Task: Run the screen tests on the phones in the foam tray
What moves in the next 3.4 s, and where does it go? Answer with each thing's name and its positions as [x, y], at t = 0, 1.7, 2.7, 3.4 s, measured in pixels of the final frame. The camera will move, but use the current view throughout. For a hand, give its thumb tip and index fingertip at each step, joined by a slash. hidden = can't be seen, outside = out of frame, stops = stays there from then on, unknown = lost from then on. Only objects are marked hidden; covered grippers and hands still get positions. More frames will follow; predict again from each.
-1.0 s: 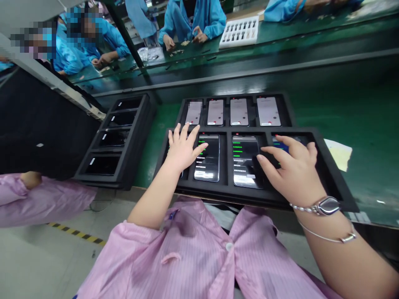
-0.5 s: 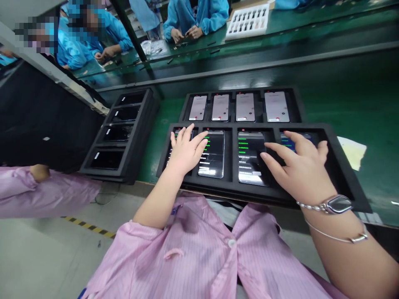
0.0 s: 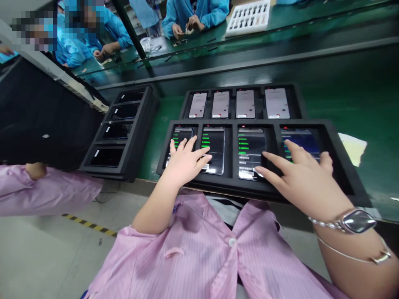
left hand: [208, 156]/[208, 150] [179, 159]/[173, 146] [195, 160]/[184, 137] [218, 161]/[208, 140]

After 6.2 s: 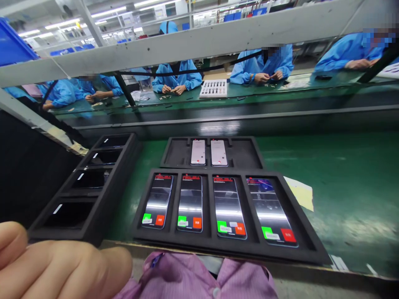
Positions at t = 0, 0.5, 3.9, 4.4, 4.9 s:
light blue smartphone: hidden [160, 210] hidden [167, 143] [175, 143]
light blue smartphone: hidden [292, 235] hidden [255, 141] [254, 140]

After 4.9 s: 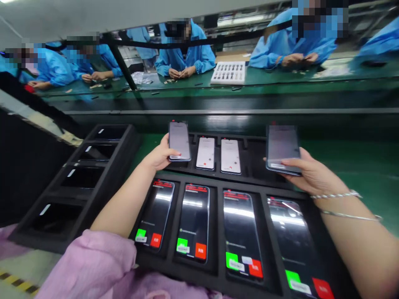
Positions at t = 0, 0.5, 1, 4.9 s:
light blue smartphone: [179, 141] [181, 143] [181, 149] [186, 155]
light blue smartphone: [206, 153] [206, 153] [206, 153] [130, 218]
light blue smartphone: [283, 149] [278, 151] hidden [291, 189]
left hand: [181, 155]/[175, 133] [184, 151]/[176, 134] [182, 140]/[178, 135] [133, 194]/[139, 180]
right hand: [277, 161]/[280, 147] [276, 148]/[275, 147] unknown

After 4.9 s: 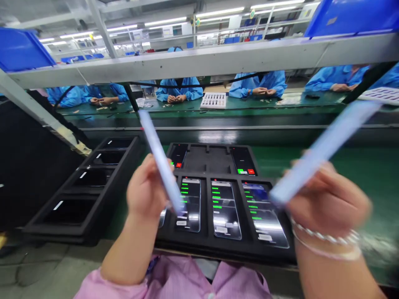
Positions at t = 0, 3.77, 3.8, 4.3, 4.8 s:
light blue smartphone: [160, 161] [166, 159] [176, 163] [194, 166] [205, 172]
light blue smartphone: [324, 154] [239, 162] [238, 163] [239, 163] [231, 164]
left hand: [160, 154]/[160, 152] [152, 152]/[177, 147] [152, 152]/[177, 147] [186, 170]/[192, 153] [203, 184]/[200, 158]
right hand: [300, 163]/[298, 166] [261, 165]/[236, 159] [260, 167]/[236, 160] [236, 179]/[242, 156] [234, 184]/[234, 157]

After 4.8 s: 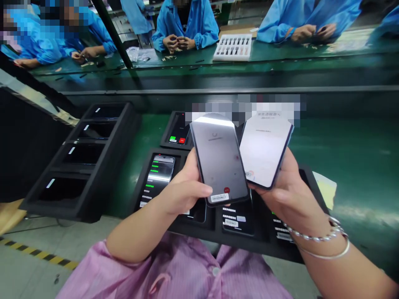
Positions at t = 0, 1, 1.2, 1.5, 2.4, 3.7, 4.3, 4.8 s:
light blue smartphone: [219, 159] [197, 122] [201, 129] [204, 135] [204, 130] stops
light blue smartphone: [264, 149] [247, 130] [235, 133] stops
left hand: [217, 187]/[212, 137] [197, 103]/[195, 113] unknown
right hand: [270, 186]/[268, 137] [254, 114]/[245, 129] [230, 124]/[233, 129] [233, 133]/[234, 129] [270, 141]/[258, 137] [265, 140]/[262, 140] unknown

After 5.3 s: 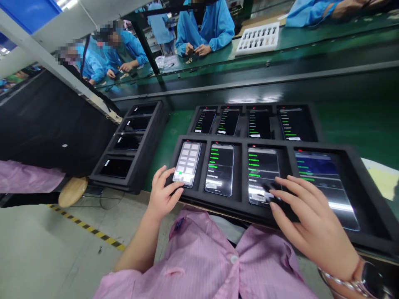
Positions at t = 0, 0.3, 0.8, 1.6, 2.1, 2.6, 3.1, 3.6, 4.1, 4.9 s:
left hand: [179, 187]/[182, 184] [183, 184]/[182, 174] [190, 173]/[187, 168] [187, 178]/[179, 157] [180, 182]/[177, 171] [178, 182]/[175, 172] [177, 182]/[174, 172] [177, 183]/[176, 173] [176, 182]/[175, 172] [176, 182]/[174, 170]
right hand: [273, 203]/[272, 193] [274, 204]/[271, 195] [272, 205]/[270, 196] [212, 195]/[209, 181] [185, 188]/[191, 171] [183, 188]/[189, 171] [183, 189]/[187, 169] [184, 191]/[189, 172] [185, 193]/[188, 173] [181, 187]/[185, 171]

